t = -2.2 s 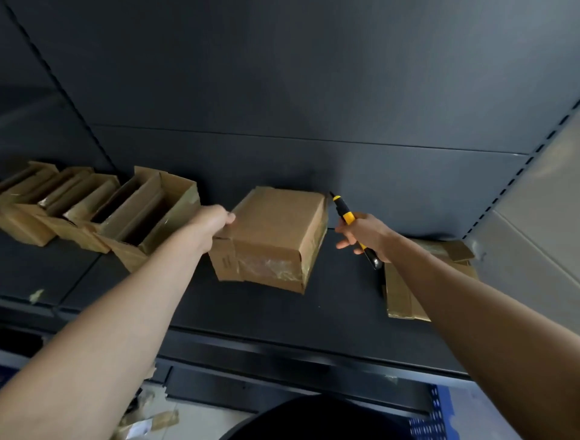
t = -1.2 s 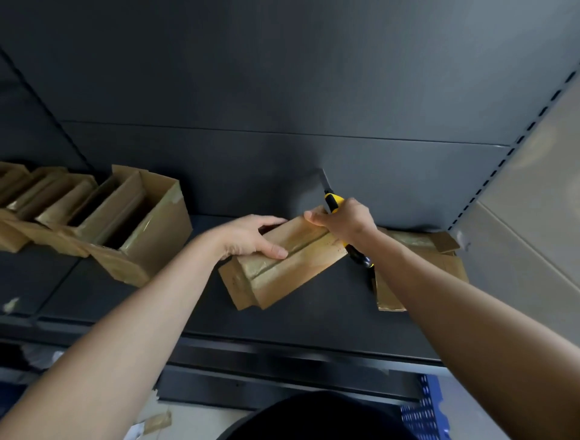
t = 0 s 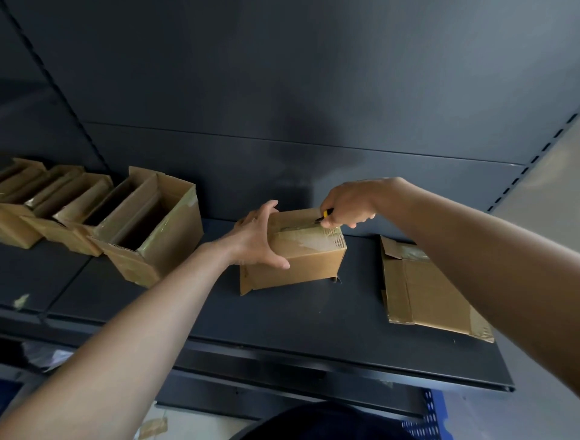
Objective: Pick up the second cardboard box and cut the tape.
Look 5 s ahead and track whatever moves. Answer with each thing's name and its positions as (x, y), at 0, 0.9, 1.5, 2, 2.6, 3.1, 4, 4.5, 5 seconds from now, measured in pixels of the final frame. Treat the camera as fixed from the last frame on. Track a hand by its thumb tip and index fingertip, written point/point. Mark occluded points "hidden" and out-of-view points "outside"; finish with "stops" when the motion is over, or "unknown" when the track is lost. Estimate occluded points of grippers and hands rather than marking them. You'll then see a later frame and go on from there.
taped brown cardboard box: (292, 252) (294, 252) (291, 255) (287, 253) (295, 263) (280, 265) (307, 266) (290, 258) (290, 259)
yellow and black utility knife: (328, 214) (373, 180) (374, 175) (462, 173) (347, 247) (384, 228) (388, 180) (448, 190) (400, 251)
left hand: (292, 267)/(282, 201) (289, 270)/(283, 207) (286, 273)/(284, 211) (277, 271)/(283, 214) (294, 230)/(251, 211) (313, 268)/(270, 212) (297, 275)/(298, 214) (265, 263)/(291, 217) (307, 259)/(312, 224)
right hand: (322, 221)/(339, 227) (329, 210)/(343, 215) (334, 211)/(341, 217) (405, 217)/(423, 221) (325, 223)/(324, 234) (345, 211)/(353, 225) (351, 212)/(344, 217) (400, 208)/(390, 216) (362, 224)/(367, 240)

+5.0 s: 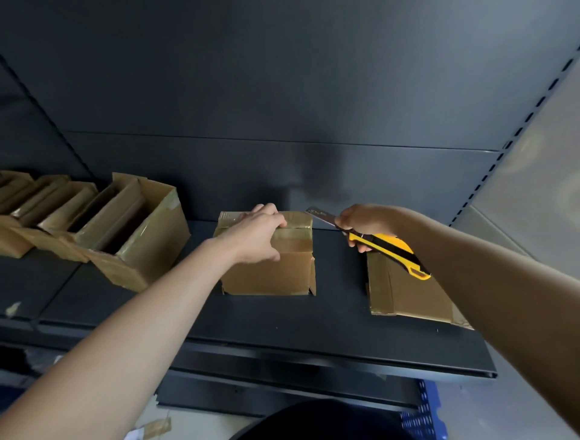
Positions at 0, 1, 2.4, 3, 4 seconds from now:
yellow and black utility knife: (376, 243) (349, 252) (361, 240) (384, 247) (377, 264)
left hand: (283, 255)/(288, 221) (295, 250)/(286, 227) (287, 244)/(286, 245) (293, 226)/(300, 224) (284, 231)/(301, 220)
right hand: (338, 218)/(344, 234) (312, 217)/(309, 223) (322, 244)/(346, 250) (340, 220)/(343, 245) (325, 251)/(347, 264)

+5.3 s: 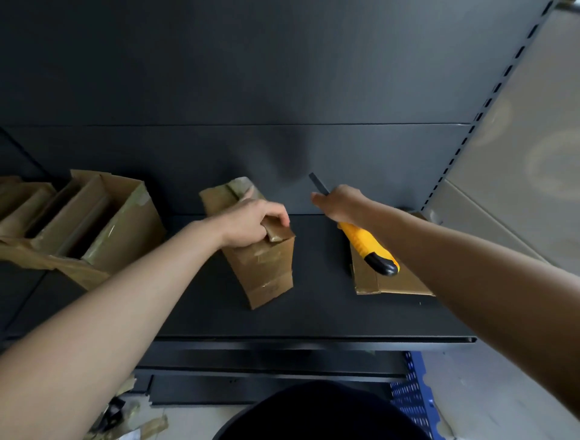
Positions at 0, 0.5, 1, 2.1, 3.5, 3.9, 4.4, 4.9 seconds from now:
taped brown cardboard box: (256, 247) (245, 242) (235, 254) (221, 262) (219, 256) (219, 256) (222, 257) (228, 256)
yellow and black utility knife: (360, 236) (299, 242) (318, 240) (338, 190) (325, 255) (316, 260) (322, 270) (326, 258)
left hand: (257, 226)/(289, 226) (253, 212)/(234, 201) (245, 249)/(218, 200) (242, 248)/(234, 240) (231, 226)/(236, 214) (228, 226)/(226, 215) (229, 225)/(228, 214) (229, 222)/(229, 213)
right hand: (310, 191)/(329, 202) (259, 209)/(263, 220) (276, 205)/(286, 216) (286, 214)/(296, 227) (274, 236)/(290, 241) (273, 234)/(277, 245) (277, 231)/(280, 240) (292, 224)/(285, 227)

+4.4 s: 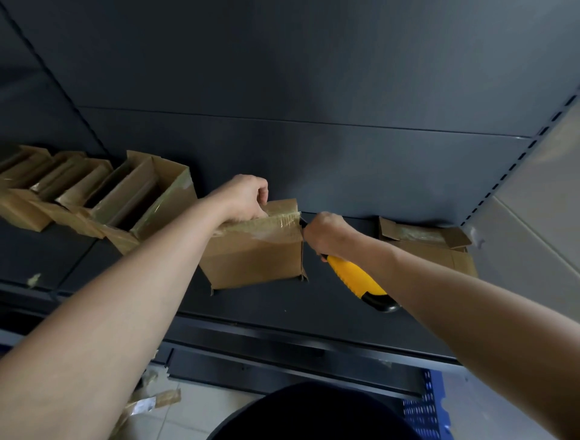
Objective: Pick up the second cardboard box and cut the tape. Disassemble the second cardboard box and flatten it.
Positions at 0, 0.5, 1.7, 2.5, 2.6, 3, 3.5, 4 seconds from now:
taped brown cardboard box: (254, 247) (259, 246) (256, 248) (241, 225) (237, 223) (240, 218) (263, 207) (324, 235)
yellow and black utility knife: (352, 272) (356, 261) (337, 286) stops
left hand: (263, 216)/(264, 206) (264, 214)/(265, 205) (245, 222)/(188, 188) (206, 185)/(174, 175) (187, 178)/(182, 183) (173, 167)/(190, 164) (180, 156)/(190, 154) (263, 206)/(250, 188)
right hand: (309, 228)/(311, 237) (324, 223)/(317, 226) (263, 188)/(292, 193) (281, 196)/(283, 190) (290, 191)/(282, 192) (265, 183)/(278, 198) (306, 181)/(311, 189) (360, 204)/(366, 216)

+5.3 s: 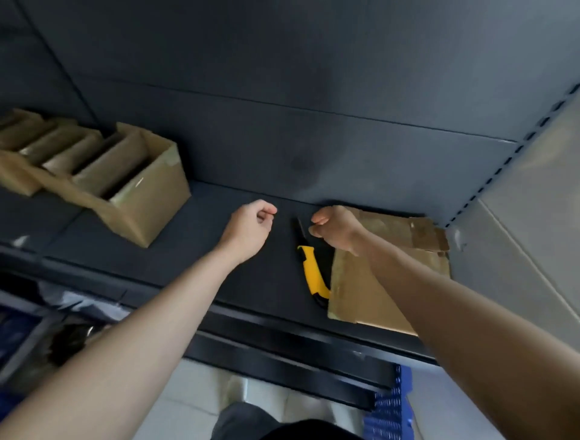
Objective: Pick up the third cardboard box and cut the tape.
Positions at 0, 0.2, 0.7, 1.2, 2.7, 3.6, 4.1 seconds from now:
yellow and black utility knife: (312, 268) (312, 268) (312, 268) (312, 268) (298, 237) (238, 144) (259, 147)
taped brown cardboard box: (145, 192) (145, 192) (124, 179) (196, 188) (206, 218) (199, 221) (201, 220)
left hand: (268, 216)/(277, 211) (205, 204)/(212, 195) (123, 189)/(124, 182) (140, 169)/(148, 168) (207, 221)/(216, 176) (196, 219)/(196, 156) (195, 220)/(204, 165)
right hand: (311, 229)/(312, 220) (263, 223)/(271, 210) (174, 196)/(190, 174) (247, 139)/(258, 166) (288, 207)/(286, 210) (197, 175)/(229, 185) (226, 184)/(245, 190)

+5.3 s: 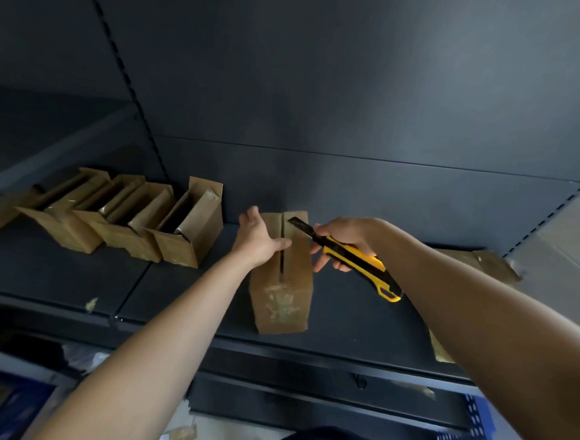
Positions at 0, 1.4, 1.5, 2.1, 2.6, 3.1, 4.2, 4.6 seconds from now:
yellow and black utility knife: (353, 260) (436, 217) (438, 229) (392, 262) (391, 260) (385, 246) (389, 242) (401, 261)
taped brown cardboard box: (281, 272) (291, 276) (286, 273) (289, 276) (289, 277) (294, 279) stops
left hand: (289, 237)/(258, 209) (282, 277)/(295, 231) (271, 269)/(295, 231) (310, 274)/(309, 246) (312, 283)/(311, 254) (308, 288)/(312, 261) (314, 272)/(312, 270) (317, 254)/(314, 258)
right hand: (317, 224)/(315, 256) (376, 231)/(399, 227) (386, 229)/(411, 232) (357, 241)/(370, 261) (356, 248)/(376, 265) (344, 253)/(366, 260) (347, 259)/(369, 261) (366, 261)/(390, 269)

